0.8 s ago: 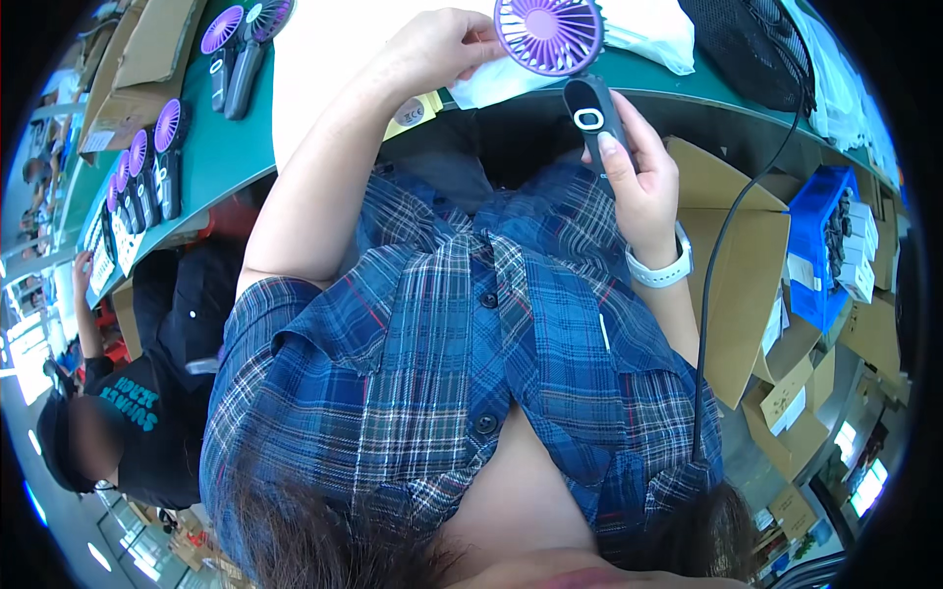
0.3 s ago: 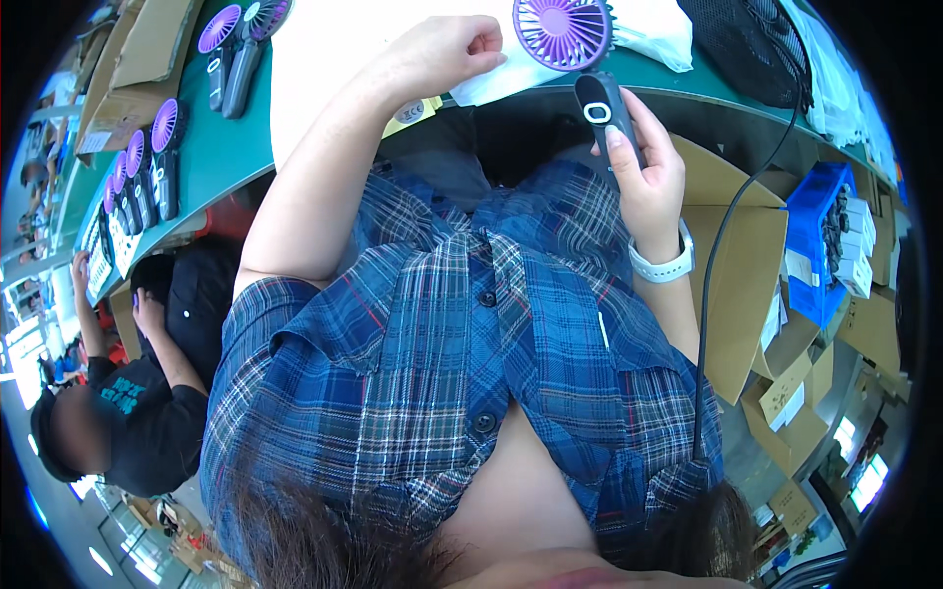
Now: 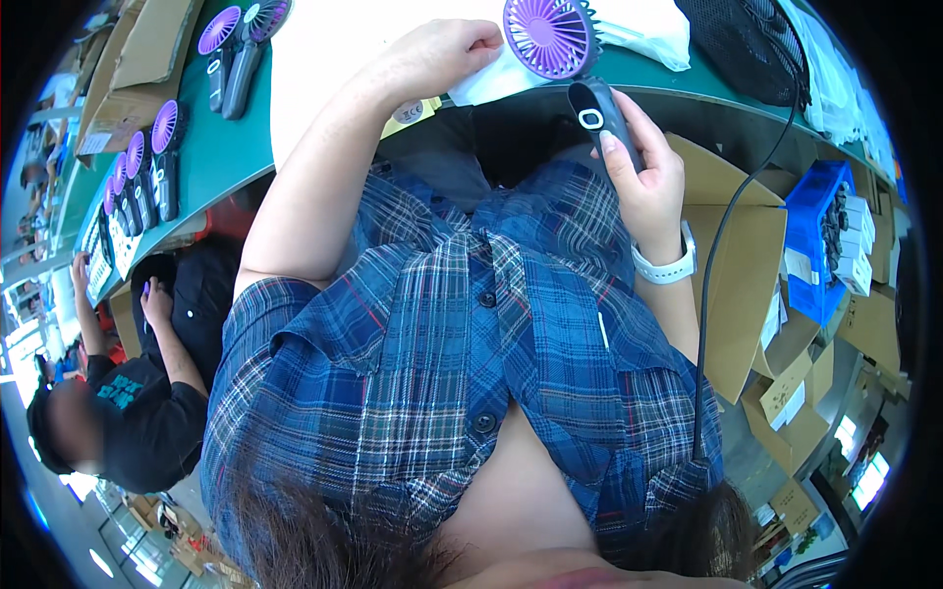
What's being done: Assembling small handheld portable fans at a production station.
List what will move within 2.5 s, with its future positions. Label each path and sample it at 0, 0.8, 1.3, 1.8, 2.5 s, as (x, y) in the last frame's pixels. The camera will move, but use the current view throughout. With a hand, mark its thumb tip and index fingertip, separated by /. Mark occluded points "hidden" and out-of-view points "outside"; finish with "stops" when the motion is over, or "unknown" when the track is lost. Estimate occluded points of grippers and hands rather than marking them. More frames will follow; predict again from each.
purple and black handheld fan: (575, 80) (539, 80) (520, 56) (557, 75) (522, 24)
left hand: (497, 56)/(494, 55) (453, 20)/(447, 12) (447, 25)/(443, 28) (526, 36)/(531, 22) (448, 23)/(447, 24)
right hand: (608, 137)/(612, 95) (577, 137)/(579, 84) (553, 106)/(553, 61) (575, 101)/(573, 55) (568, 79)/(575, 35)

